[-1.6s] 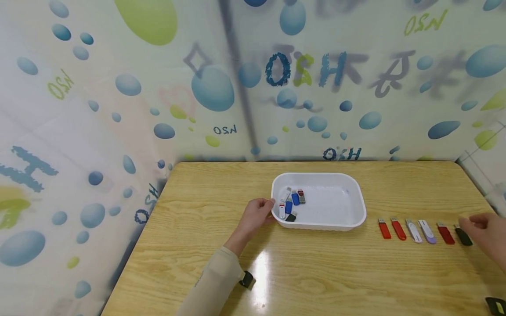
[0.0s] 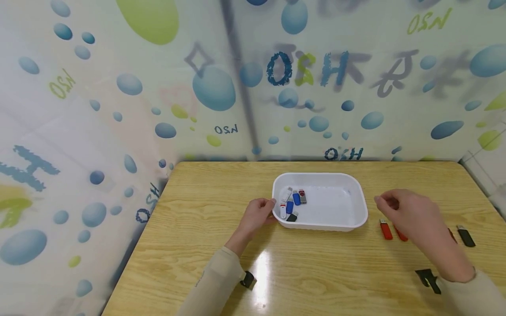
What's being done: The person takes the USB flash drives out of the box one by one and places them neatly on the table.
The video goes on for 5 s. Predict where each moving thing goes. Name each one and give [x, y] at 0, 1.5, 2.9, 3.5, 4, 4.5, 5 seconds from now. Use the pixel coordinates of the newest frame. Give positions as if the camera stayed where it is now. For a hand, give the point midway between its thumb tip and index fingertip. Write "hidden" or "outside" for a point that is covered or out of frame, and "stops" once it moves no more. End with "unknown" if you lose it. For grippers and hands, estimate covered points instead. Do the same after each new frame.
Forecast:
black USB flash drive: [293, 218] [293, 218] [296, 211] [304, 202] [316, 199] [338, 196] [362, 192]
right hand: [374, 202] [295, 212] [295, 216] [302, 211] [312, 205] [334, 202] [357, 198]

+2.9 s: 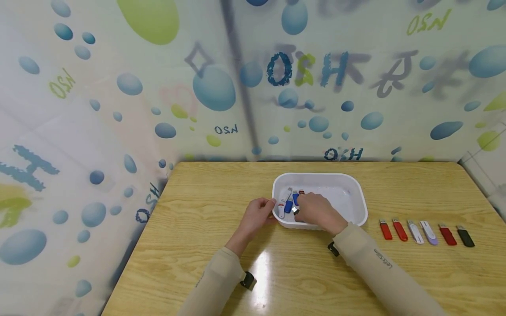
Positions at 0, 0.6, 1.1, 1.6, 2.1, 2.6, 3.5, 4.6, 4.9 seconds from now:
black USB flash drive: [296, 211] [304, 202] [316, 199] [338, 196] [362, 192] [388, 192] [385, 195] [377, 201] [377, 203]
right hand: [295, 216] [302, 211] [312, 205] [334, 202] [357, 198] [382, 198] [383, 200] [375, 213] [374, 215]

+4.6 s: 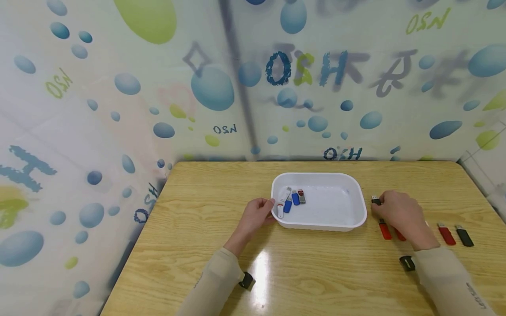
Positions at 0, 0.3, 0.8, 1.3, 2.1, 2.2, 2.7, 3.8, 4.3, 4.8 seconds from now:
right hand: [374, 213] [373, 215] [374, 215] [375, 200] [335, 184] [327, 187] [293, 194] [278, 208] stops

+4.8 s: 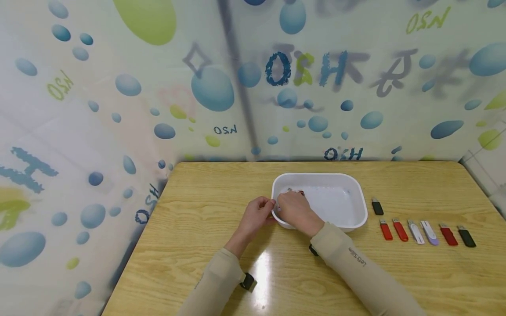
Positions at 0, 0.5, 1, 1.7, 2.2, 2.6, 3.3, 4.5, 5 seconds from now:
white and red USB flash drive: [279, 209] [280, 208] [289, 203] [322, 192] [354, 188] [381, 187] [405, 192] [392, 199] [389, 202]
right hand: [277, 210] [279, 211] [288, 209] [318, 196] [349, 192] [377, 192] [402, 196] [390, 204] [388, 210]

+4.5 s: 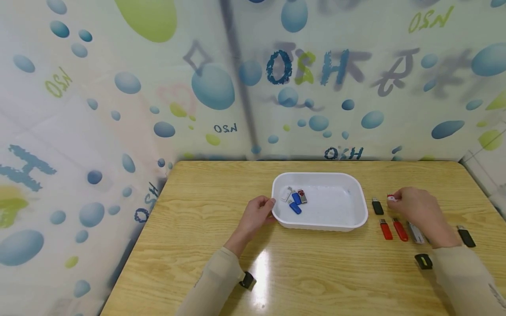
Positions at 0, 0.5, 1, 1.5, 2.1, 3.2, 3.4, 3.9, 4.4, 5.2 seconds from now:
right hand: [390, 204] [388, 210] [389, 213] [390, 214] [389, 189] [334, 183] [322, 184] [301, 190] [288, 195] [288, 208]

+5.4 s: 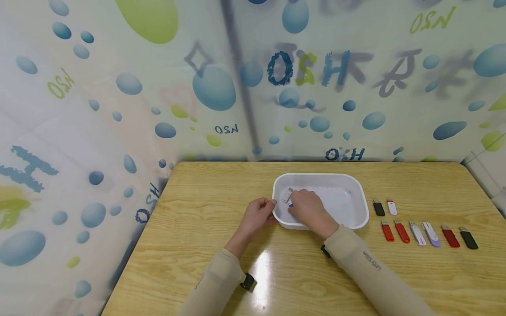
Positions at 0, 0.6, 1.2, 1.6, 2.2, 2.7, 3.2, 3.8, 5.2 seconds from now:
blue USB flash drive: [291, 206] [290, 206] [298, 200] [309, 197] [332, 191] [351, 193] [375, 195] [401, 193] [409, 199]
right hand: [289, 208] [290, 210] [294, 204] [302, 199] [325, 194] [345, 195] [368, 197] [392, 195] [406, 205]

